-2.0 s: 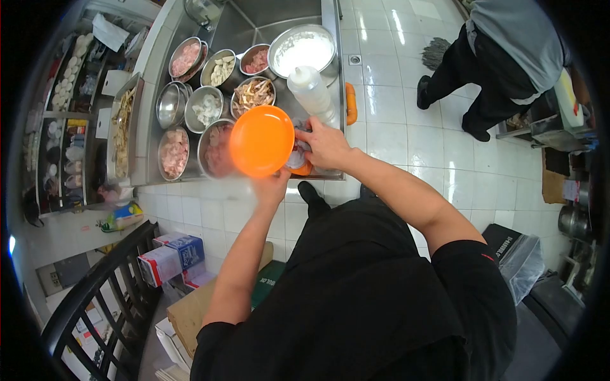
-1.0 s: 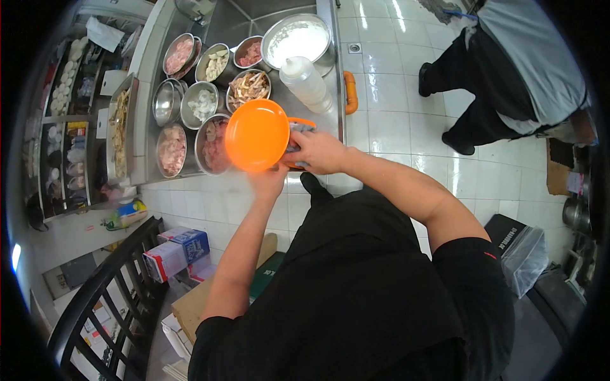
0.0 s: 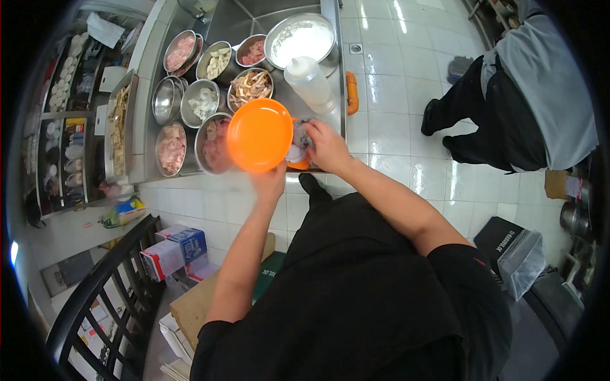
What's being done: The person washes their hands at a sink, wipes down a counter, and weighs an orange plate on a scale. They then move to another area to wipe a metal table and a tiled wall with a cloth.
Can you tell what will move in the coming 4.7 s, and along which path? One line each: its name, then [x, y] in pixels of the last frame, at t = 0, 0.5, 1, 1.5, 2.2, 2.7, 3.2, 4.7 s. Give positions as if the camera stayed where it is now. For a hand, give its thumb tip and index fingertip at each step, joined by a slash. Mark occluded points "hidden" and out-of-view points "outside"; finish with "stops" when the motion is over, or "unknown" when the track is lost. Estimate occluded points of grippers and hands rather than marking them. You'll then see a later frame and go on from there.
gray cleaning cloth: [303, 137] [331, 143] [333, 158] [327, 131] [326, 132] [316, 155] [337, 158] [317, 173]
right hand: [309, 149]/[304, 128] [333, 137]/[330, 128] [333, 156]/[336, 148] [325, 151]/[319, 139] [327, 159]/[320, 151] [314, 180]/[304, 168] [336, 156]/[330, 141] [311, 186]/[302, 165]

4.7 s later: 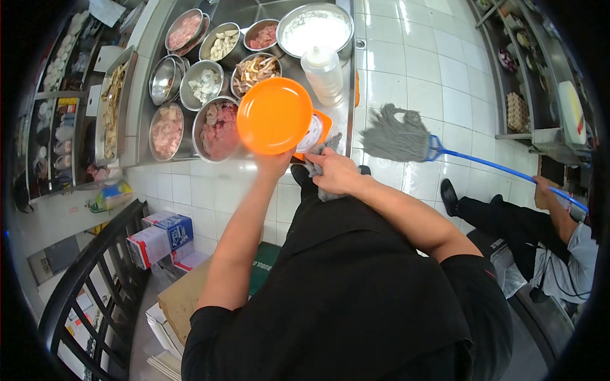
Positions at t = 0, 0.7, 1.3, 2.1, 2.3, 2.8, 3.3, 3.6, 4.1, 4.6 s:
gray cleaning cloth: [322, 167] [322, 160] [323, 126] [323, 130] [337, 156] [349, 133] [313, 133] [312, 127] [318, 154] [333, 173]
left hand: [295, 139]/[290, 130] [295, 140]/[290, 130] [295, 140]/[290, 130] [294, 139]/[287, 130] [293, 140]/[285, 131] [293, 141]/[287, 131] [291, 140]/[284, 131] [291, 143]/[284, 133] [284, 142]/[280, 134] [283, 147]/[279, 138]
right hand: [315, 180]/[307, 156] [321, 185]/[308, 157] [331, 126]/[330, 112] [323, 132]/[320, 118] [337, 141]/[335, 129] [328, 141]/[325, 118] [319, 133]/[318, 107] [325, 148]/[320, 131] [325, 157]/[315, 141] [335, 162]/[333, 160]

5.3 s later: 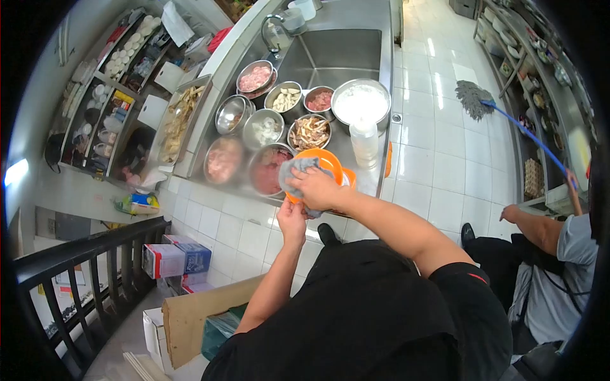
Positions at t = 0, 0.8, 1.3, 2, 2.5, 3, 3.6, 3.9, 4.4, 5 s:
gray cleaning cloth: [299, 177] [369, 201] [402, 241] [392, 302] [360, 345] [335, 339] hidden hidden hidden hidden
left hand: [299, 199]/[299, 192] [297, 203]/[296, 195] [314, 259]/[312, 256] [315, 244]/[314, 241] [310, 242]/[307, 240] [291, 265]/[291, 261] [282, 259]/[280, 252] [256, 244]/[255, 241] [214, 252]/[214, 252] [198, 215]/[200, 215]
right hand: [306, 197]/[292, 182] [370, 190]/[360, 176] [405, 230]/[403, 226] [392, 299]/[397, 299] [360, 340]/[363, 340] [334, 340]/[342, 337] [298, 345]/[300, 345] [305, 316]/[317, 313] [301, 285]/[311, 281] [292, 272]/[301, 271]

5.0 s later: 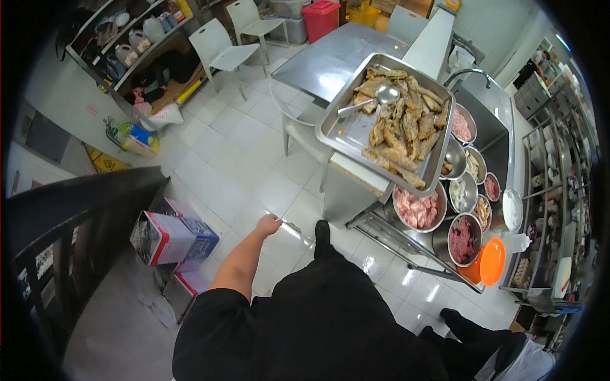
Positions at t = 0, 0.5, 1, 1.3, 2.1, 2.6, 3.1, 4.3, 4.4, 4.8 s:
gray cleaning cloth: hidden hidden hidden hidden [335, 77] [323, 53] [313, 77] [357, 34] [348, 34] [362, 36]
left hand: [282, 222]/[277, 220] [295, 166]/[290, 162] [220, 219]/[214, 223] [207, 157]/[207, 158] [192, 121]/[191, 122] [232, 76]/[233, 77] [239, 58]/[238, 61] [289, 28]/[290, 30] stops
right hand: [388, 318]/[390, 316] [360, 271]/[362, 273] [338, 254]/[340, 252] [298, 195]/[299, 199] [325, 75]/[340, 75] [332, 50]/[336, 53] [305, 76]/[316, 78] [346, 34]/[352, 32] [337, 34]/[343, 31] [352, 35]/[358, 33]

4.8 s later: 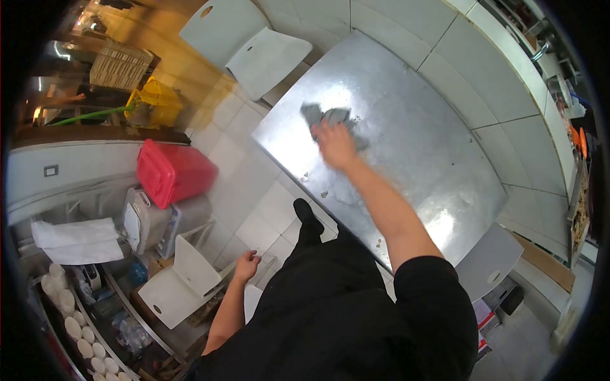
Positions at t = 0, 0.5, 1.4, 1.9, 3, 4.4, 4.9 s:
gray cleaning cloth: [331, 122] [417, 83] [324, 123] [416, 77] [363, 181] [431, 185] [326, 216]
left hand: [260, 256]/[256, 251] [258, 270]/[254, 266] [270, 285]/[265, 282] [267, 253]/[262, 247] [265, 259]/[262, 254] [319, 211]/[328, 226] [316, 211]/[327, 217]
right hand: [322, 144]/[316, 128] [405, 92]/[412, 81] [307, 147]/[310, 127] [413, 87]/[416, 75] [363, 201]/[362, 182] [425, 180]/[439, 167] [338, 221]/[331, 211]

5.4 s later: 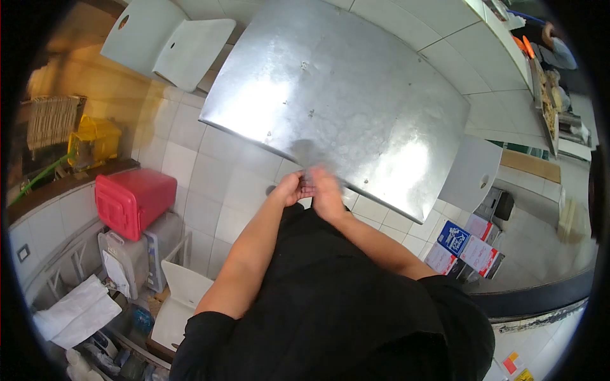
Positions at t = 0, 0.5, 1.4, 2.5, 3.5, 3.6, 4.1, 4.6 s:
gray cleaning cloth: [310, 160] [389, 173] [275, 43] [216, 89] outside [391, 9] outside outside
left hand: [301, 170]/[312, 178] [212, 208]/[214, 216] [152, 191]/[154, 197] unknown
right hand: [319, 190]/[312, 170] [382, 199]/[383, 188] [288, 42]/[289, 28] [233, 75]/[235, 75] outside [398, 2]/[402, 18] outside outside

